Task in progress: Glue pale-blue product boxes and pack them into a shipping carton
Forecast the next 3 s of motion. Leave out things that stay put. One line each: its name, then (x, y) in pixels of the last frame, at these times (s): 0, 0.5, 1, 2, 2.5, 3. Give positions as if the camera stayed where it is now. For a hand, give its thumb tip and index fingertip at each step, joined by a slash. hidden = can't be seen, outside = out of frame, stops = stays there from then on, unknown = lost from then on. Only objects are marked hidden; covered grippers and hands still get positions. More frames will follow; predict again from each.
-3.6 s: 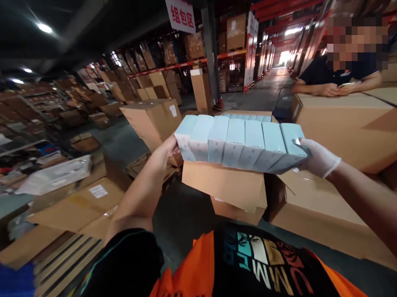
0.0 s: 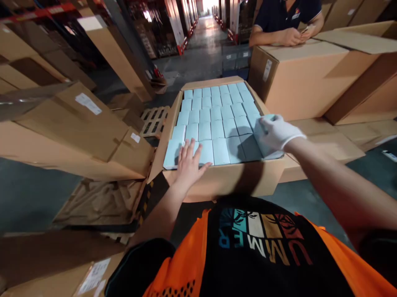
pale-blue product box: (268, 136) (263, 143) (265, 144) (276, 146) stops
large cardboard shipping carton: (220, 167) (220, 167) (220, 167) (219, 163) (218, 164) (224, 156)
left hand: (205, 159)/(195, 143) (227, 170)/(221, 154) (196, 156)/(186, 145) (180, 170)/(161, 162) (176, 212)/(177, 209) (132, 245)/(163, 202)
right hand: (266, 132)/(265, 118) (256, 145)/(258, 132) (263, 145)/(262, 140) (280, 174)/(279, 172) (280, 194)/(282, 198) (311, 168)/(281, 146)

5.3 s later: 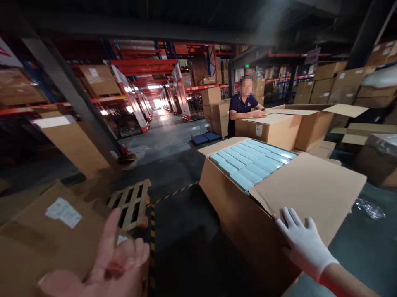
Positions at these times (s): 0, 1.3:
large cardboard shipping carton: (264, 202) (247, 179)
left hand: (52, 260)/(114, 218) (201, 146)/(212, 152)
right hand: (290, 241)/(274, 217) (291, 254)/(297, 231)

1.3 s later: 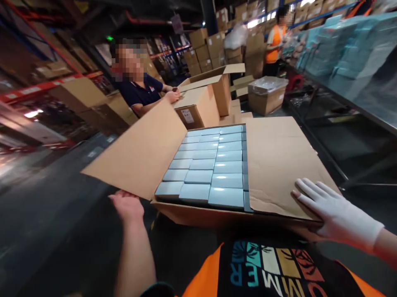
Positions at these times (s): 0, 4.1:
large cardboard shipping carton: (223, 181) (248, 165)
left hand: (123, 190)/(151, 178) (280, 185)/(263, 188)

